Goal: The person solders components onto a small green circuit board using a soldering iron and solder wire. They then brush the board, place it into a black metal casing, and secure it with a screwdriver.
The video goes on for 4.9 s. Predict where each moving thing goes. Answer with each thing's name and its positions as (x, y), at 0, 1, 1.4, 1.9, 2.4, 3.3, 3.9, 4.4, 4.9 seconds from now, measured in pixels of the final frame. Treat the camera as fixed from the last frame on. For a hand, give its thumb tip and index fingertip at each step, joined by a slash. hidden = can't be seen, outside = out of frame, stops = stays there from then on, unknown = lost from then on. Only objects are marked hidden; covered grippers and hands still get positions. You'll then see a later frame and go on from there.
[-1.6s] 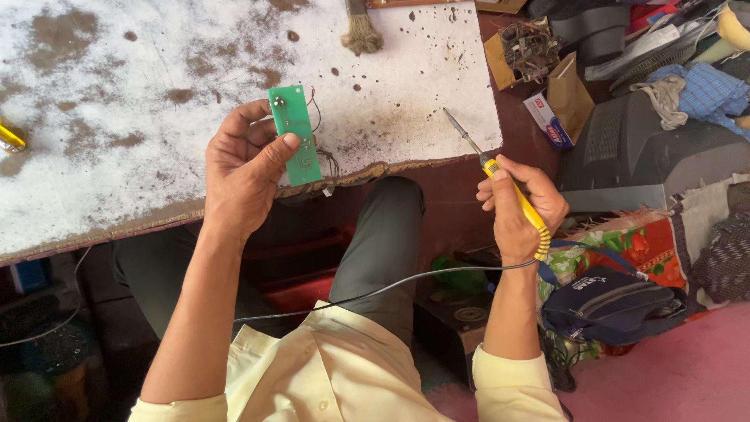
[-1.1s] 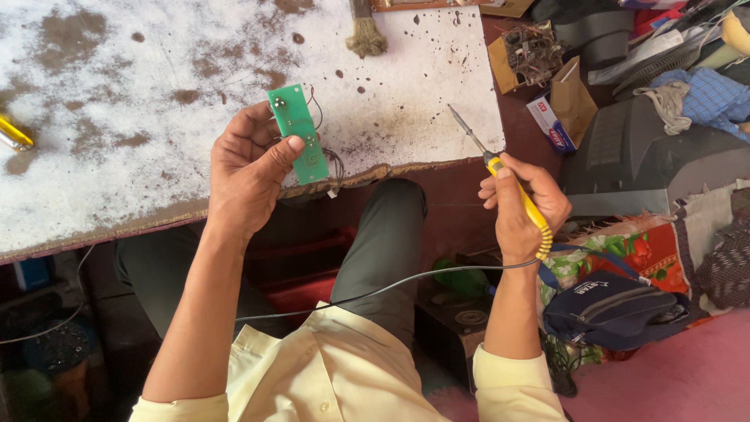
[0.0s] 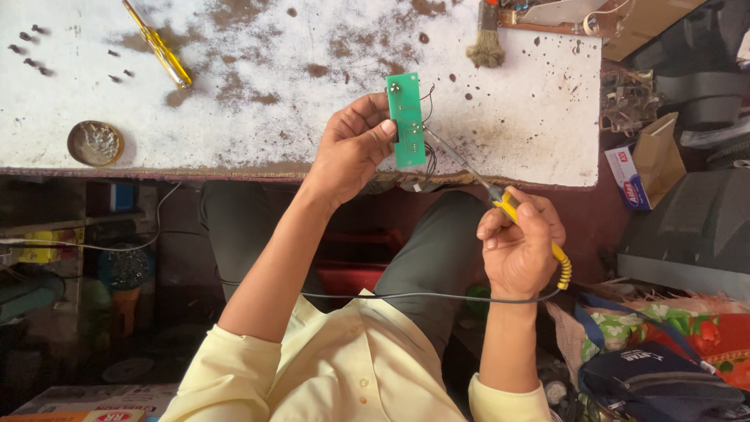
small green circuit board: (407, 121) (410, 123) (409, 122) (409, 122) (409, 121) (408, 123) (407, 122) (418, 123) (419, 112)
yellow soldering iron: (504, 202) (501, 200) (500, 199) (499, 205) (477, 222) (491, 216) (493, 204) (505, 205) (480, 156)
right hand: (530, 208)/(511, 199) (524, 203)/(507, 193) (524, 202)/(507, 194) (522, 211)/(506, 197) (486, 228)/(488, 210) (504, 226)/(501, 207) (517, 212)/(502, 200) (528, 211)/(508, 206) (496, 190)/(482, 186)

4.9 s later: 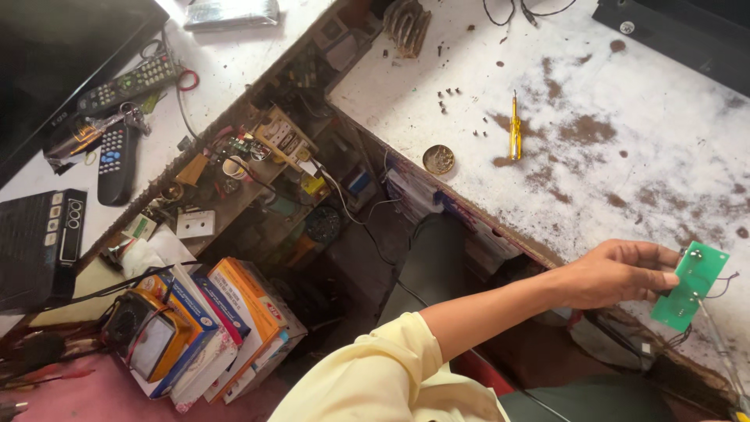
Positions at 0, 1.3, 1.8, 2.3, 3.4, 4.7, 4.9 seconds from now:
yellow soldering iron: (731, 373) outside outside outside (693, 404) stops
right hand: (732, 420)/(711, 403) outside outside outside (697, 416)/(715, 405) stops

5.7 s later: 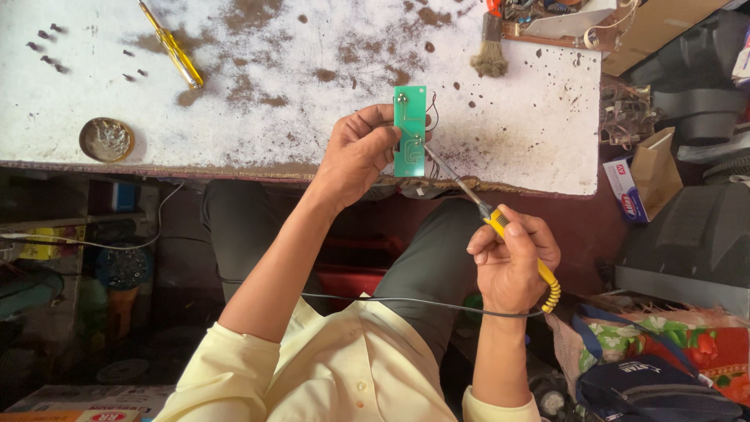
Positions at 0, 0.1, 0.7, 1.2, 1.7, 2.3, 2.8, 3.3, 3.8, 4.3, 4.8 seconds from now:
small green circuit board: (410, 131) (410, 132) (408, 130) (408, 130) (412, 129) (414, 117) (416, 117) (412, 118) (413, 116) (415, 117) (422, 121)
yellow soldering iron: (497, 220) (497, 220) (497, 218) (493, 217) (493, 218) (602, 225) (589, 215) (594, 208) (602, 217) (595, 217) (509, 214)
left hand: (397, 132)/(416, 116) (397, 132)/(415, 115) (396, 133)/(412, 115) (395, 131)/(413, 115) (397, 132)/(414, 115) (400, 128)/(406, 103) (404, 131)/(408, 103) (403, 132)/(408, 99) (401, 128)/(405, 110) (401, 128)/(406, 114) (408, 131)/(415, 119)
right hand: (516, 227)/(504, 214) (517, 226)/(504, 214) (520, 223)/(506, 212) (514, 222)/(499, 211) (516, 222)/(501, 209) (612, 228)/(610, 214) (592, 211)/(593, 201) (600, 206)/(601, 195) (608, 213)/(609, 203) (610, 223)/(609, 210) (532, 218)/(517, 205)

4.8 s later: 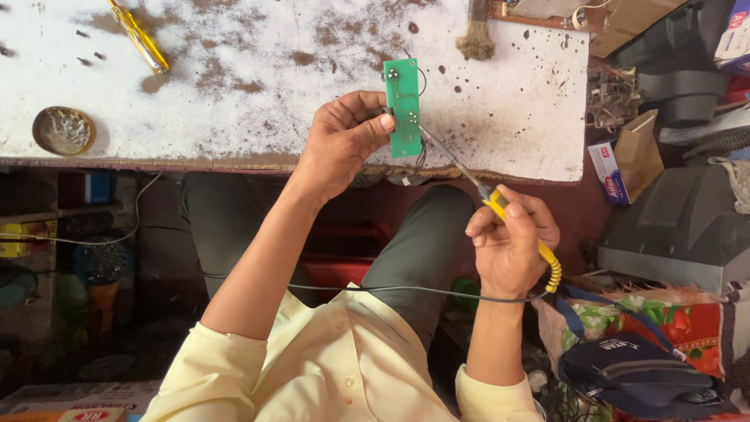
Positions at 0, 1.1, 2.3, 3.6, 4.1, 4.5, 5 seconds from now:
yellow soldering iron: (495, 203) (484, 202) (462, 213) (485, 202) (483, 202) (485, 202) (476, 183)
right hand: (517, 207)/(502, 193) (505, 207)/(491, 194) (474, 224)/(475, 205) (508, 207)/(492, 195) (505, 208)/(490, 195) (509, 207)/(494, 194) (499, 187)/(482, 175)

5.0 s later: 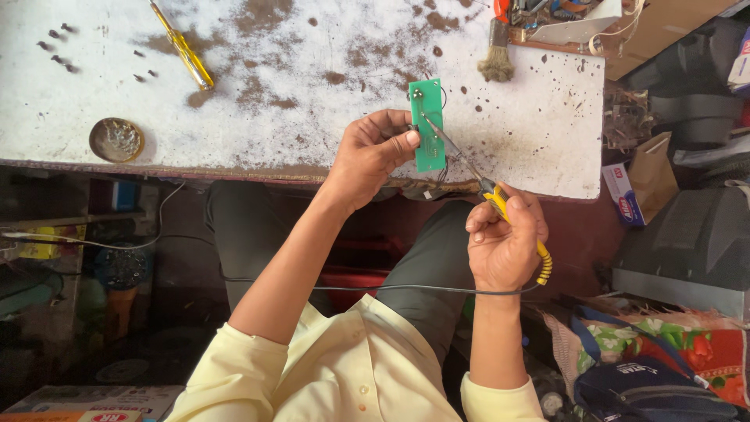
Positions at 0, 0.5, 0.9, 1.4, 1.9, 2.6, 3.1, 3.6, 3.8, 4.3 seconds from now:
small green circuit board: (428, 125) (430, 126) (432, 127) (438, 133) (454, 111) (433, 137) (415, 117) stops
yellow soldering iron: (496, 197) (497, 198) (499, 199) (532, 211) (480, 180) (229, 182) (491, 190) (489, 189) stops
right hand: (519, 201)/(502, 189) (522, 202)/(502, 189) (525, 204)/(504, 192) (556, 213)/(534, 202) (505, 187)/(480, 184) (201, 172)/(196, 159) (516, 189)/(493, 178) (512, 195)/(496, 183) stops

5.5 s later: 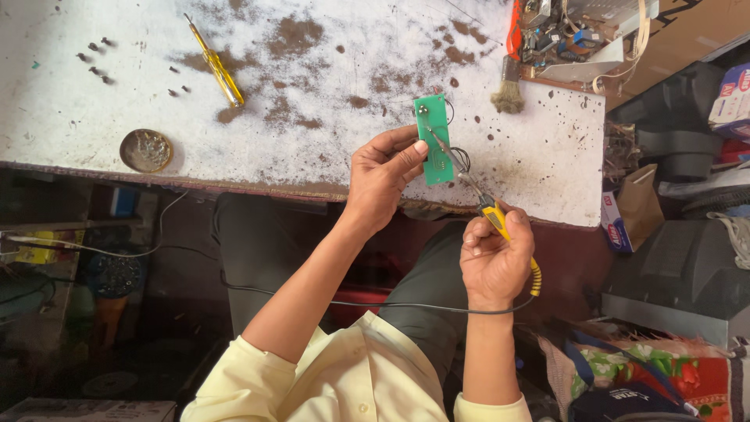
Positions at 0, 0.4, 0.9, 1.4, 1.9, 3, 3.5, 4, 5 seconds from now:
small green circuit board: (435, 140) (435, 142) (435, 145) (438, 144) (471, 141) (439, 149) (440, 149) (439, 150) (445, 141)
yellow soldering iron: (493, 215) (496, 214) (503, 213) (510, 214) (298, 186) (513, 219) (513, 216) (510, 215) (479, 210)
left hand: (421, 147)/(425, 131) (422, 150)/(427, 133) (422, 152)/(427, 135) (424, 152)/(429, 135) (442, 151)/(444, 127) (427, 157)/(432, 139) (426, 156)/(431, 139) (424, 156)/(431, 139) (433, 149)/(437, 133)
right hand: (518, 216)/(497, 206) (521, 214)/(501, 205) (527, 213)/(508, 204) (537, 212)/(516, 203) (290, 184)/(283, 170) (537, 225)/(518, 213) (537, 218)/(517, 208) (535, 215)/(514, 206) (497, 208)/(475, 206)

